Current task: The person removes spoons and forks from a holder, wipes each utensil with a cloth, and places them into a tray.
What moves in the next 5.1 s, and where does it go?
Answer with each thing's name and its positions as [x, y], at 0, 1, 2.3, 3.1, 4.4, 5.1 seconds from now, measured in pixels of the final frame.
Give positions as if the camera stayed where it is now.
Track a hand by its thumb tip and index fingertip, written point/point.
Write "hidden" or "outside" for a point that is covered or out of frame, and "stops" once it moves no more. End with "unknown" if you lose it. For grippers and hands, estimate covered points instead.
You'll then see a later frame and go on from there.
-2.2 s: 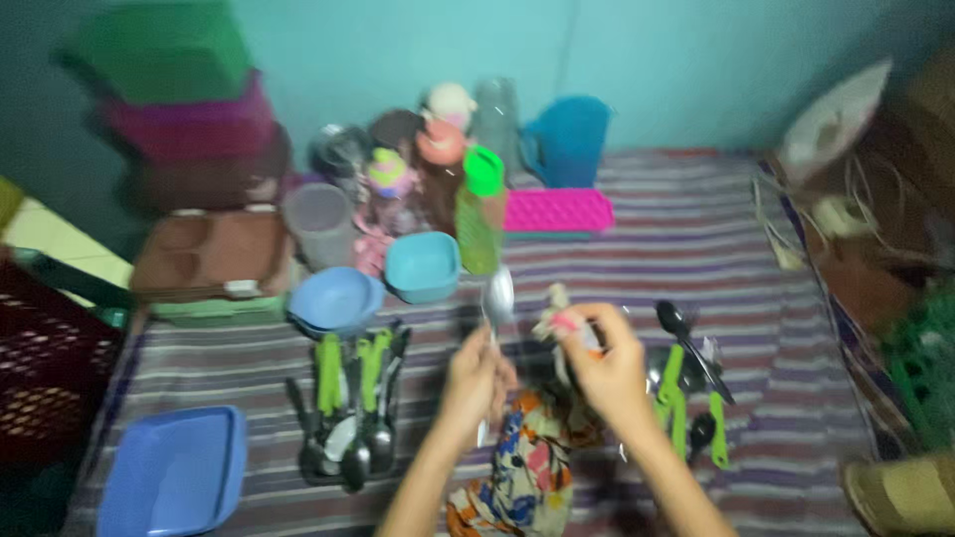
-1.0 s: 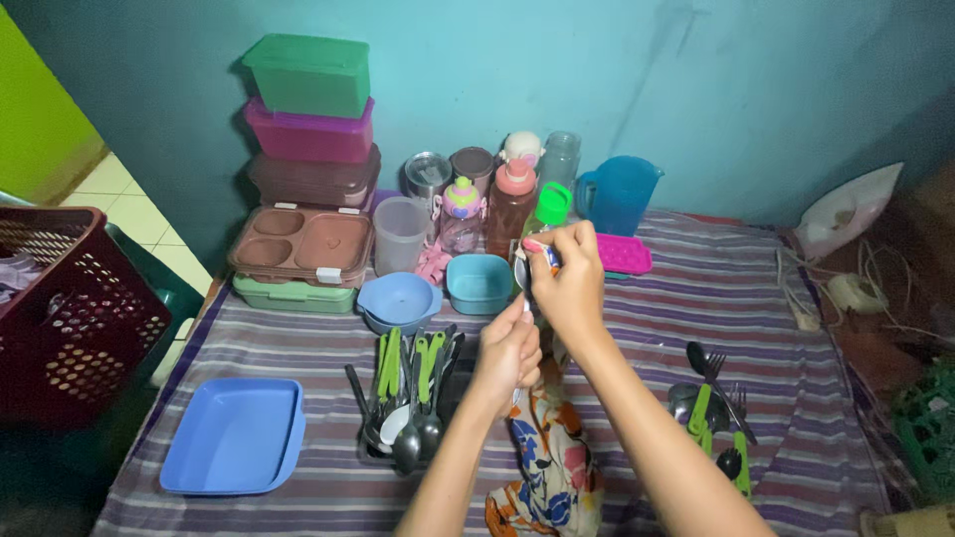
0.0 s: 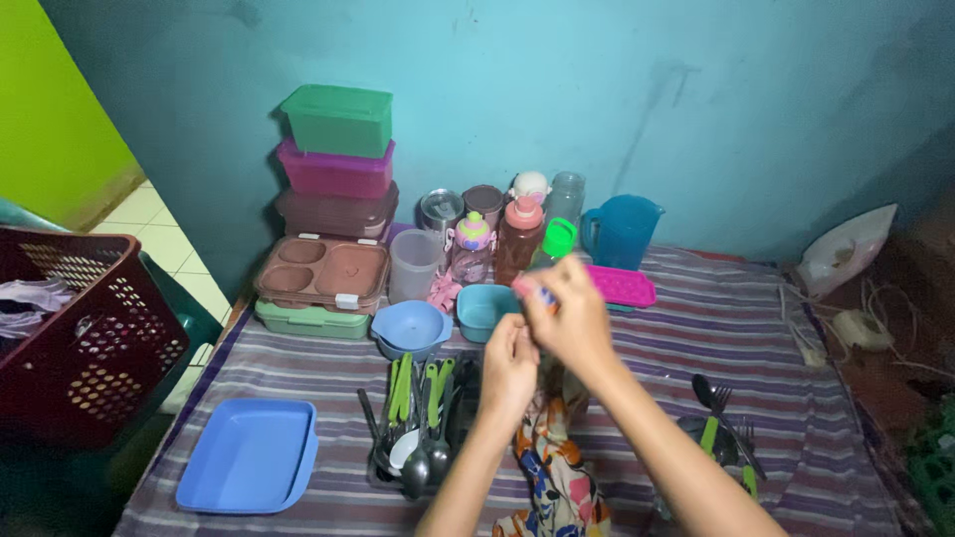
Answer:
floral cloth: [555, 455] [538, 454] [494, 469] [573, 502] [610, 490] [563, 497]
large metal spoon: [524, 310] [518, 316] [410, 452] [420, 441] stops
clear plastic spoon: hidden hidden hidden hidden [599, 417] [523, 400]
left hand: [527, 326]/[539, 328] [496, 271]/[506, 273] [393, 467]/[378, 446] [558, 423]/[560, 418] [595, 457]/[597, 422] [527, 423]/[527, 390]
right hand: [526, 292]/[526, 280] [525, 357]/[519, 373] [411, 368]/[426, 375] [628, 446]/[627, 461] [665, 417]/[669, 412] [536, 365]/[537, 359]

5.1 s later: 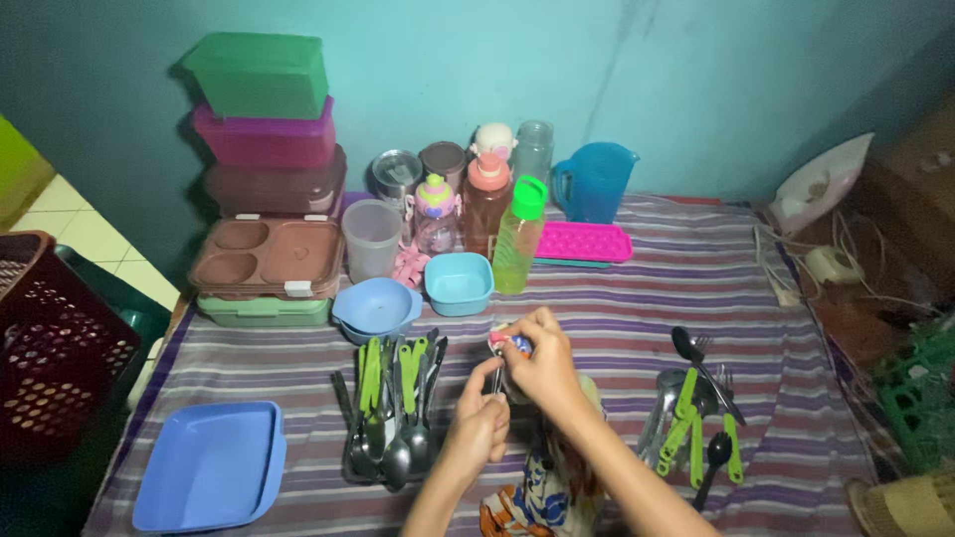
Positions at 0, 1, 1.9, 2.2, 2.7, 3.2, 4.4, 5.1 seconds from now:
floral cloth: [540, 470] [532, 462] [528, 457] [526, 431] [526, 467] [522, 440] [638, 510] [660, 512]
clear plastic spoon: [497, 373] [481, 346] [474, 335] [484, 311] [448, 341] [395, 371] hidden hidden
metal spoon: hidden hidden hidden hidden hidden hidden [668, 415] [667, 391]
left hand: [502, 396]/[502, 362] [480, 375]/[486, 372] [452, 334]/[468, 346] [481, 313]/[493, 310] [402, 302]/[403, 290] [402, 423]/[381, 430] [633, 408]/[626, 399] [652, 416]/[656, 412]
right hand: [509, 338]/[510, 331] [480, 323]/[485, 317] [492, 356]/[485, 370] [516, 320]/[492, 349] [490, 363]/[480, 374] [398, 334]/[408, 334] [755, 493]/[735, 494] [753, 466]/[738, 470]

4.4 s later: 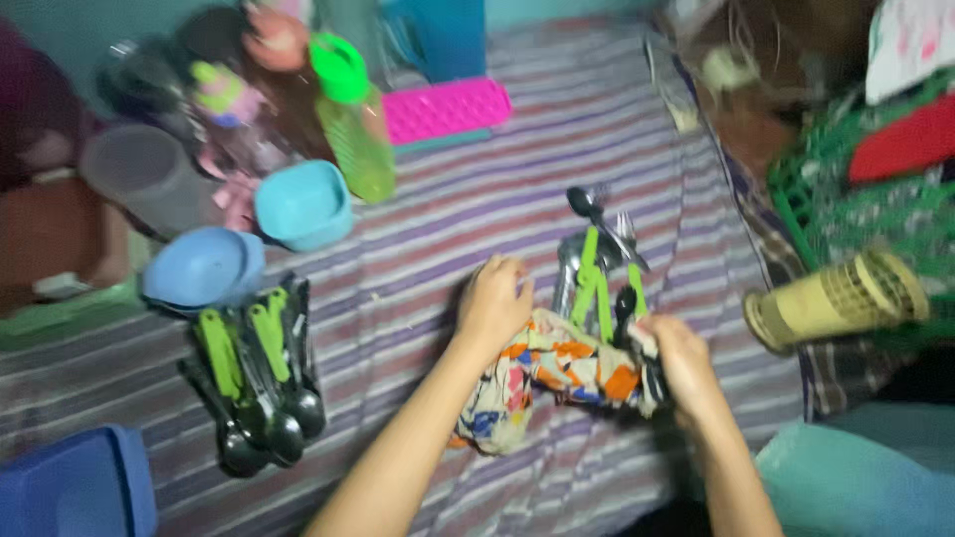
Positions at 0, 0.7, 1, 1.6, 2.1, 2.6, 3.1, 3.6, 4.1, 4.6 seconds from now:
floral cloth: [552, 373] [577, 362] [561, 328] [466, 389] [450, 383] [438, 344] [415, 286] [394, 315] [384, 300] [408, 342]
metal spoon: [564, 276] [568, 244] [541, 240] [393, 340] [365, 322] [333, 221] [285, 217] [282, 204] [306, 188] [327, 172]
left hand: [528, 281]/[520, 273] [559, 272]/[563, 266] [536, 277]/[547, 259] [403, 364]/[422, 370] [382, 344]/[399, 349] [345, 235]/[366, 242] [312, 251]/[332, 268] [312, 234]/[326, 239] [331, 220]/[344, 229] [351, 246]/[353, 239]
right hand: [655, 324]/[638, 329] [655, 293]/[642, 300] [634, 219]/[635, 217] [376, 242]/[374, 240] [369, 238]/[366, 254] [335, 125]/[333, 143] [370, 102]/[350, 86] [297, 173]/[293, 163] [288, 113]/[291, 122] [334, 201]/[332, 211]

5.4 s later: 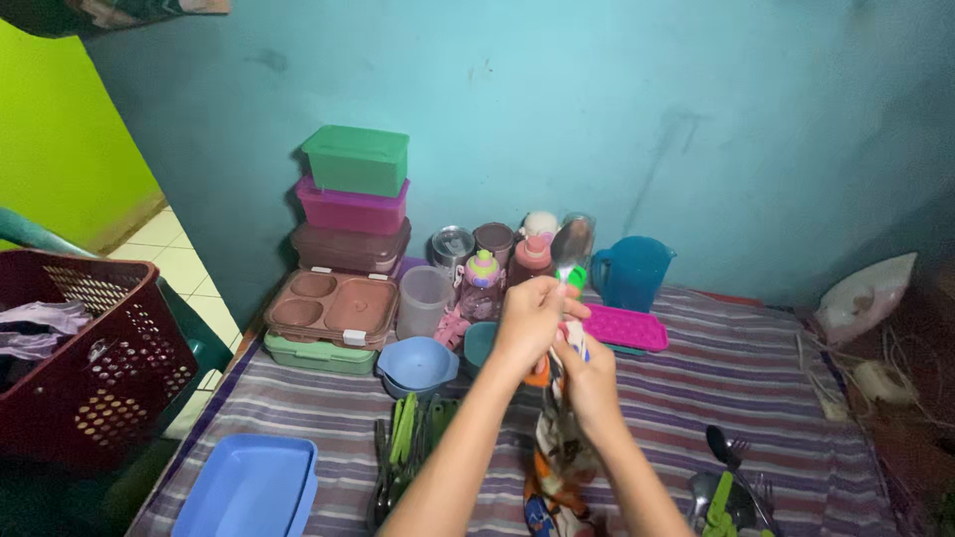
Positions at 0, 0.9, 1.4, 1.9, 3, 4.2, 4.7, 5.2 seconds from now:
floral cloth: [558, 447] [563, 446] [569, 434] [539, 511] outside outside outside outside
metal spoon: [566, 276] [530, 321] [547, 327] [427, 434] [424, 456] [437, 470] [437, 470] hidden
green-handled fork: [725, 483] [725, 483] [725, 483] [725, 483] [725, 483] [751, 493] [753, 491] [599, 500]
left hand: [570, 283]/[579, 289] [498, 300]/[499, 295] [524, 365]/[520, 353] [400, 436]/[393, 430] [423, 485]/[419, 483] [752, 521]/[735, 509] [742, 515]/[731, 508] outside/[592, 536]
right hand: [555, 332]/[543, 342] [581, 349]/[580, 354] [582, 267]/[579, 267] [467, 382]/[468, 391] [447, 415]/[453, 411] outside outside [608, 481]/[605, 464]

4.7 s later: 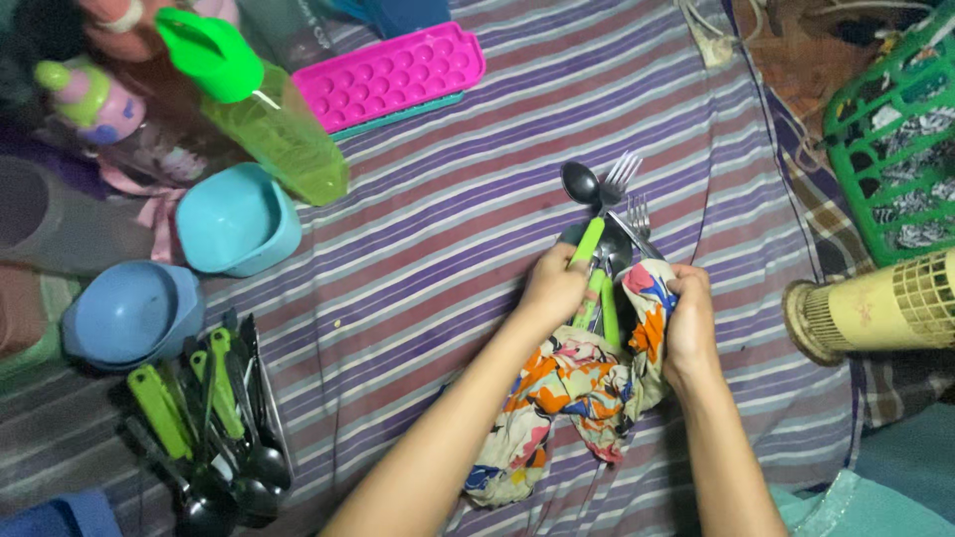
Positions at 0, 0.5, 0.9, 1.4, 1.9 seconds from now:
floral cloth: [570, 385] [505, 394] [505, 394] [444, 348] [443, 367]
green-handled fork: [595, 228] [407, 363] [318, 373] [263, 319] [272, 317]
left hand: [588, 258]/[578, 252] [410, 413]/[416, 398] [328, 424]/[337, 402] [262, 379]/[297, 363] [289, 361]/[289, 347]
right hand: [675, 280]/[663, 268] [389, 361]/[374, 346] [283, 331]/[272, 317] [174, 180]/[176, 159] [216, 268]/[236, 276]

